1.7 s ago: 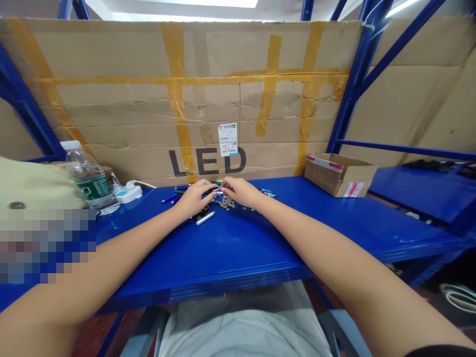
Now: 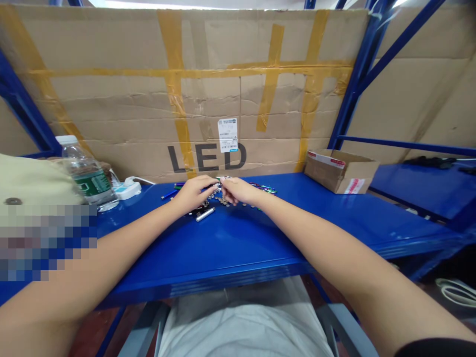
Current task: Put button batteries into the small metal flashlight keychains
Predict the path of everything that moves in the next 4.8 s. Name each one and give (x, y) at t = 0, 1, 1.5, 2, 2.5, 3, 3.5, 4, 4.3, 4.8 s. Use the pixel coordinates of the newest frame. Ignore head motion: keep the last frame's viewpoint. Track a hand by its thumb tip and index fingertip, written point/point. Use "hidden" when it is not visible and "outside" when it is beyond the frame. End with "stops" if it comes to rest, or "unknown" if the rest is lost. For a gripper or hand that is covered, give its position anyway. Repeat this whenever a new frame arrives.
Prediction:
silver button battery: hidden hidden hidden hidden (224, 214) (223, 215) (222, 182) (222, 180) hidden hidden
right hand: (220, 179)/(224, 193) (221, 186)/(224, 193) (220, 186)/(224, 196) (221, 176)/(225, 188) (224, 179)/(227, 189) (225, 214)/(224, 215) (221, 181)/(222, 183) (223, 180)/(222, 184) (222, 182)/(223, 187) (224, 189)/(224, 192)

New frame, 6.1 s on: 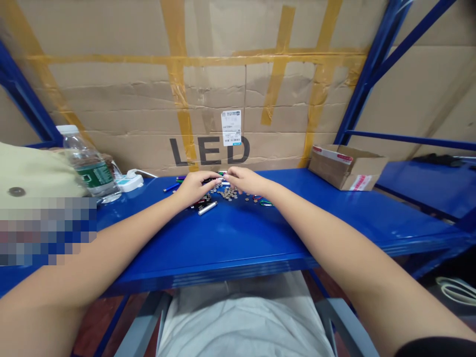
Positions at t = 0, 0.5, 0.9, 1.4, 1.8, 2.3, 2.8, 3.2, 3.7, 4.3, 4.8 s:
flashlight keychain end cap: hidden hidden hidden hidden hidden hidden hidden hidden (260, 176) (224, 180) (223, 179)
left hand: (220, 181)/(222, 179) (220, 180)/(221, 178) (219, 180)/(222, 175) (217, 176)/(220, 175) (214, 173)/(213, 174) (215, 175)/(214, 175) (216, 177)/(215, 176) (217, 178)/(217, 177) (219, 182)/(219, 179) (224, 188)/(220, 194) (220, 178)/(213, 192)
right hand: (224, 177)/(229, 184) (223, 177)/(231, 186) (263, 166)/(265, 173) (262, 179)/(260, 181) (265, 180)/(260, 180) (266, 186)/(264, 185) (267, 184)/(268, 184) (275, 186)/(271, 185) (260, 179)/(258, 179) (224, 185)/(226, 184) (221, 184)/(224, 182)

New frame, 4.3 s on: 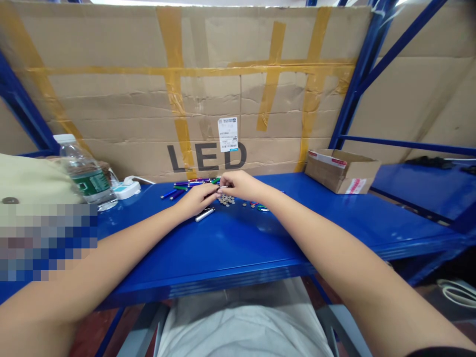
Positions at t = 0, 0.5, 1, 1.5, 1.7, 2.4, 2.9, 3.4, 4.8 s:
black flashlight barrel: (216, 192) (215, 188) (215, 188) (217, 185) (215, 186) (219, 184) (215, 185) (216, 185) (220, 175)
left hand: (221, 194)/(217, 199) (217, 184)/(210, 198) (218, 180)/(215, 192) (220, 185)/(218, 190) (217, 182)/(215, 190) (219, 177)/(218, 188) (218, 181)/(209, 189) (216, 180)/(214, 190) (221, 173)/(221, 173)
right hand: (222, 190)/(223, 189) (218, 189)/(221, 188) (215, 187)/(222, 189) (218, 175)/(228, 193) (219, 186)/(224, 185) (220, 185)/(226, 188) (221, 188)/(224, 185) (222, 185)/(225, 185) (243, 178)/(245, 181)

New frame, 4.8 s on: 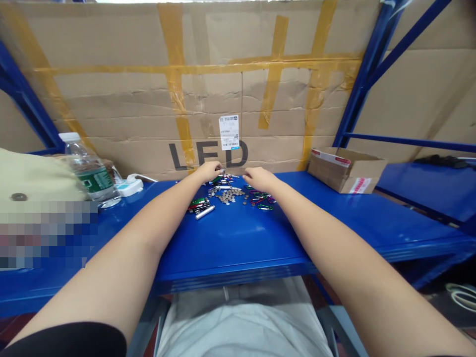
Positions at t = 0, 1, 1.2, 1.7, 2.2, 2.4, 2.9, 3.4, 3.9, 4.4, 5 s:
green flashlight keychain: (219, 179) (225, 177) stops
left hand: (222, 171)/(222, 171) (222, 173)/(224, 175) (228, 178)/(228, 177) stops
right hand: (244, 176)/(246, 180) (237, 179)/(235, 174) (236, 178)/(235, 179) (237, 176)/(233, 177) stops

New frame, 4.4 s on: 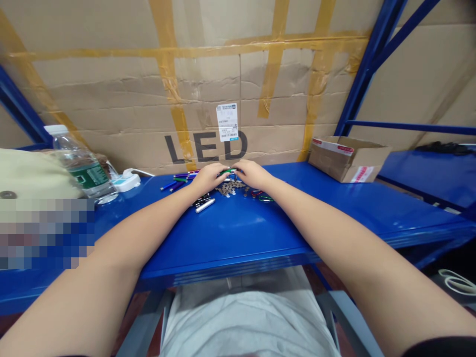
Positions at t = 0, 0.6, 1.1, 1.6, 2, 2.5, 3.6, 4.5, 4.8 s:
green flashlight keychain: (228, 172) (227, 170) (220, 170) (218, 174) (218, 174) (218, 174) hidden hidden hidden
green flashlight barrel: hidden hidden hidden (197, 193) (196, 192) (202, 184) (217, 185) stops
left hand: (229, 174)/(232, 170) (228, 172)/(230, 169) (219, 170)/(218, 169) (203, 187)/(202, 189) (196, 192)/(198, 193) (197, 187)/(199, 186) (215, 189)/(216, 187) stops
right hand: (235, 171)/(230, 170) (236, 171)/(230, 168) (234, 174)/(229, 170) (237, 177)/(233, 177) (245, 189)/(241, 189) (245, 191)/(241, 192) (238, 186)/(234, 189) (226, 182)/(229, 184) (226, 183)/(228, 184)

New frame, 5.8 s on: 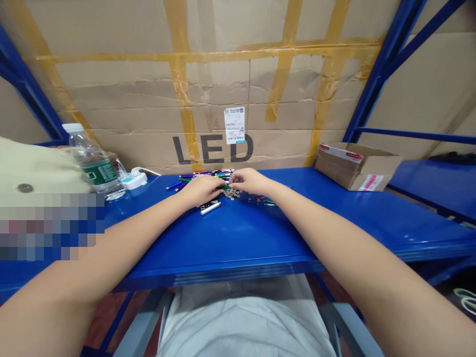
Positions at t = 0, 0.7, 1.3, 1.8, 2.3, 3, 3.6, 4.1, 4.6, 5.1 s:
right hand: (231, 185)/(230, 186) (232, 187)/(230, 188) (233, 185)/(231, 188) (232, 186)/(232, 189) (232, 186)/(232, 190) (232, 185)/(230, 187) (240, 196)/(237, 198) stops

